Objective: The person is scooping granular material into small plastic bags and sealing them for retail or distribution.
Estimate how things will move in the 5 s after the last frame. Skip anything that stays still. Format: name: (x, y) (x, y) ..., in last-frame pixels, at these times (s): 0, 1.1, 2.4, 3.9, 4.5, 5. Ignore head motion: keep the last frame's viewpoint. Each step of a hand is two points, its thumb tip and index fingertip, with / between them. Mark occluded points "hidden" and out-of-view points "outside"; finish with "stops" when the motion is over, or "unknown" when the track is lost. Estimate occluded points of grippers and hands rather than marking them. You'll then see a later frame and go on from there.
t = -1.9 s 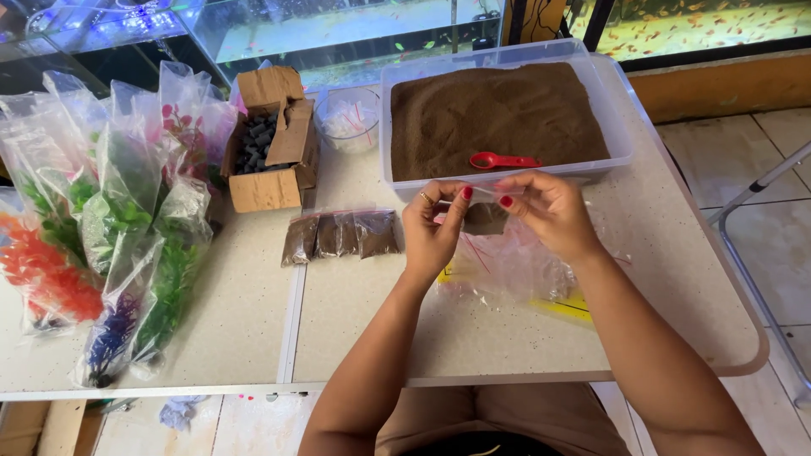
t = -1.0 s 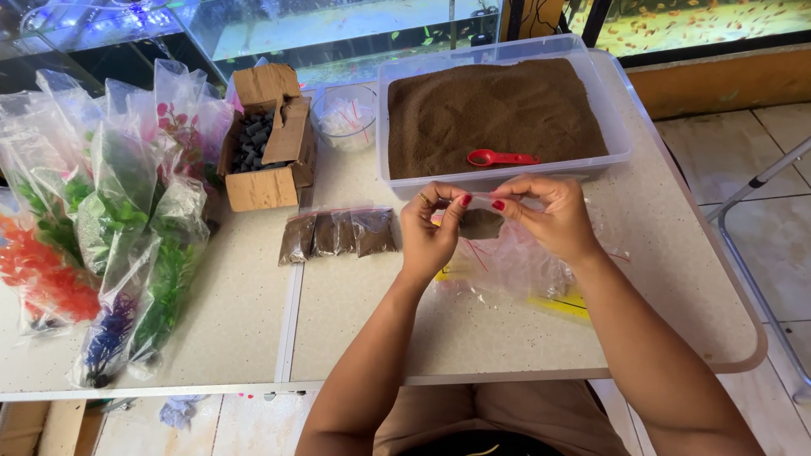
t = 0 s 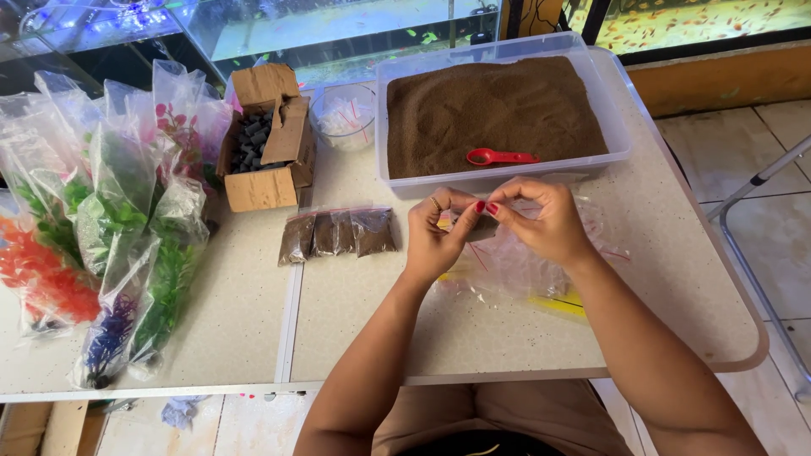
small zip bag of brown granules: (482, 224) (476, 221) (482, 220) (476, 219) (480, 217) (484, 204)
left hand: (482, 204)/(481, 206) (476, 198)/(476, 197) (474, 200)/(470, 198) (480, 205)/(474, 201) (465, 193)/(470, 188) (501, 230)/(495, 208)
right hand: (488, 207)/(491, 204) (500, 196)/(503, 193) (495, 199)/(497, 195) (501, 199)/(503, 199) (511, 187)/(506, 194) (527, 175)/(522, 175)

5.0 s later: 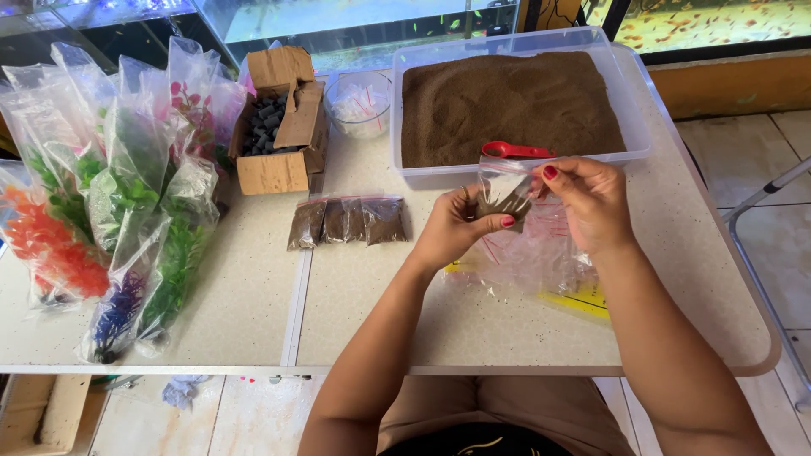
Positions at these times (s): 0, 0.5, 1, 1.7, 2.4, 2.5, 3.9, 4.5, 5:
small zip bag of brown granules: (503, 195) (457, 190) (389, 214) stops
small clear zip bag: hidden hidden hidden hidden hidden hidden (497, 173) (515, 175) (522, 166)
left hand: (515, 223)/(510, 201) (464, 203)/(459, 195) (390, 203)/(371, 203) (406, 220)/(376, 178) (426, 221)/(393, 193) (448, 223)/(436, 207) (483, 192)/(472, 173) (495, 200)/(485, 195) (493, 192)/(485, 192)
right hand: (545, 168)/(540, 168) (577, 144)/(564, 163) (561, 146)/(555, 181) (557, 152)/(551, 181) (514, 226)/(510, 200) (511, 229)/(510, 208) (542, 199)/(527, 185) (537, 169)/(535, 163) (531, 170)/(562, 130)

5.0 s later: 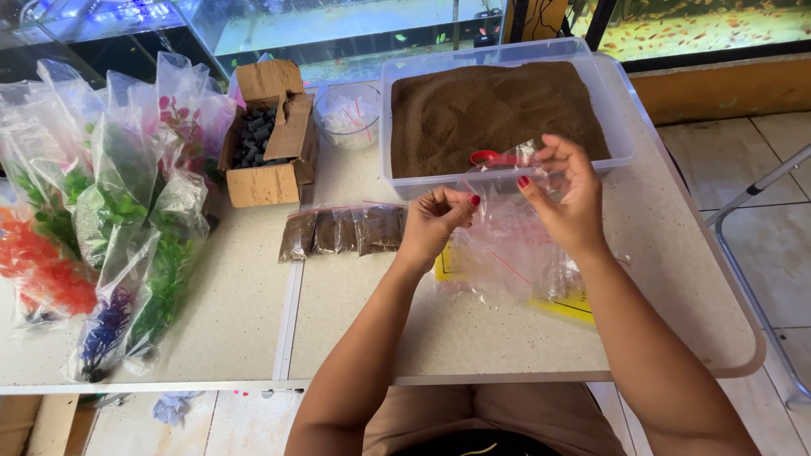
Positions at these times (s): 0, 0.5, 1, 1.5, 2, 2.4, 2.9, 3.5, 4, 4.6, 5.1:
small clear zip bag: (509, 175) (485, 203) (484, 196) (487, 200) (483, 185) (473, 188) (466, 181) (485, 188) (493, 197) (483, 197) (490, 205)
left hand: (481, 201)/(474, 201) (494, 211)/(484, 208) (491, 212)/(483, 210) (494, 211)/(491, 209) (476, 205)/(474, 204) (492, 215)/(484, 213) (477, 212)/(477, 209) (488, 214)/(479, 198) (483, 205)/(473, 204) (469, 197)/(457, 198) (510, 250)/(485, 175)
right hand: (518, 179)/(547, 139) (477, 222)/(490, 200) (488, 206)/(492, 194) (494, 204)/(493, 208) (499, 200)/(493, 199) (486, 209)/(488, 202) (498, 201)/(500, 201) (506, 191)/(517, 184) (518, 181)/(527, 175) (515, 195)/(516, 194) (499, 211)/(505, 207)

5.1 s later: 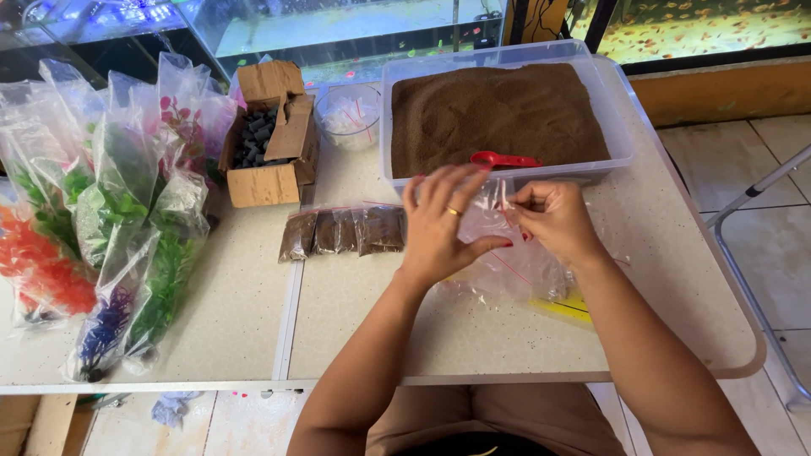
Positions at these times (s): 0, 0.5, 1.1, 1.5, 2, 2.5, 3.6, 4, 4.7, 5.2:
small clear zip bag: (492, 203) (489, 207) (485, 203) (481, 207) (471, 193) (429, 168) stops
red plastic measuring spoon: (503, 160) (503, 160) (503, 160) (503, 160) (503, 160) (503, 160) (506, 142) (504, 131) (498, 139) (491, 146)
left hand: (512, 246)/(488, 172) (503, 228)/(486, 176) (496, 227)/(482, 176) (499, 228)/(491, 180) (486, 211)/(466, 163) (455, 185)/(417, 143) stops
right hand: (501, 208)/(507, 205) (504, 197)/(507, 186) (489, 221)/(490, 219) (488, 224)/(480, 195) (524, 176)/(524, 173) (544, 160)/(539, 153) (526, 140)/(519, 137) (530, 125)/(519, 117) (521, 137)/(513, 124) (509, 139)/(503, 136)

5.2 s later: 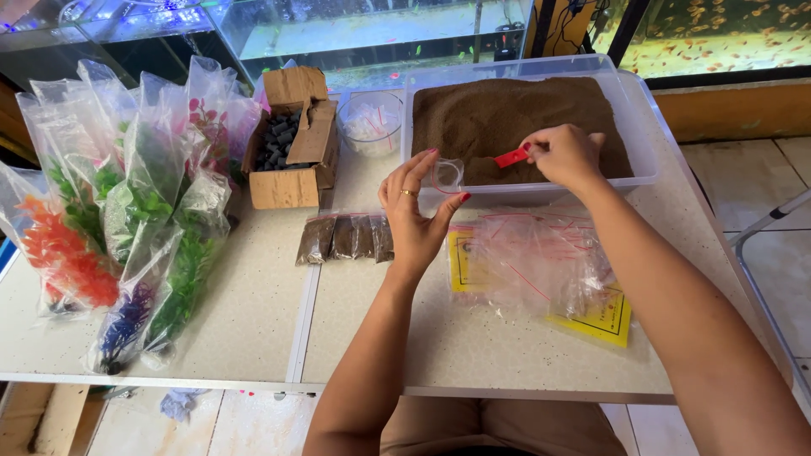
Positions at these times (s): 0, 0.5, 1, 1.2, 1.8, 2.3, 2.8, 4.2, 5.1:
small clear zip bag: (445, 176) (460, 149) (472, 140) (475, 144) (473, 142) (468, 136) (456, 128) (464, 131) (465, 138)
red plastic measuring spoon: (512, 157) (514, 163) (539, 141) (551, 125) (505, 127) (518, 108) (495, 152) (544, 121) (491, 122)
left hand: (469, 193)/(437, 153) (486, 160)/(456, 118) (490, 153)/(471, 116) (493, 159)/(479, 119) (492, 157)/(480, 117) (487, 147)/(470, 111) (478, 134)/(453, 102) (488, 143)/(462, 105) (486, 148)/(469, 110)
right hand: (529, 150)/(523, 147) (523, 152)/(517, 153) (566, 130)/(561, 126) (581, 114)/(574, 111) (528, 112)/(518, 118) (554, 94)/(546, 97) (511, 146)/(507, 144) (578, 108)/(573, 104) (518, 103)/(511, 107)

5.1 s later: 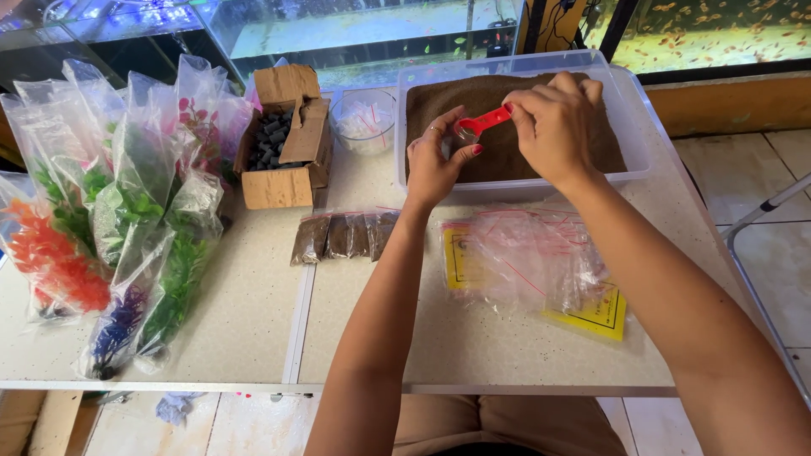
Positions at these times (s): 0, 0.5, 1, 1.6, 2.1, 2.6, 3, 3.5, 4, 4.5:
small clear zip bag: (459, 137) (457, 132) (458, 131) (457, 130) (463, 135) (460, 137) (459, 137) (457, 130) (449, 125) (446, 126)
red plastic measuring spoon: (485, 122) (514, 116) (495, 161) (512, 156) (534, 111) (496, 116) (484, 123) (511, 112) (487, 163) (505, 158)
left hand: (480, 147)/(462, 108) (478, 142)/(457, 107) (479, 142)/(458, 106) (479, 141)/(457, 106) (480, 147)/(465, 112) (481, 149)/(466, 113) (480, 147)/(464, 111) (477, 140)/(459, 107) (468, 134)/(446, 100) (463, 130)/(441, 97)
right hand: (512, 101)/(505, 105) (549, 108)/(546, 109) (512, 152)/(506, 156) (525, 146)/(519, 145) (569, 101)/(563, 104) (528, 94)/(515, 109) (505, 106)/(499, 106) (542, 105)/(543, 105) (502, 153)/(495, 156) (516, 148)/(510, 150)

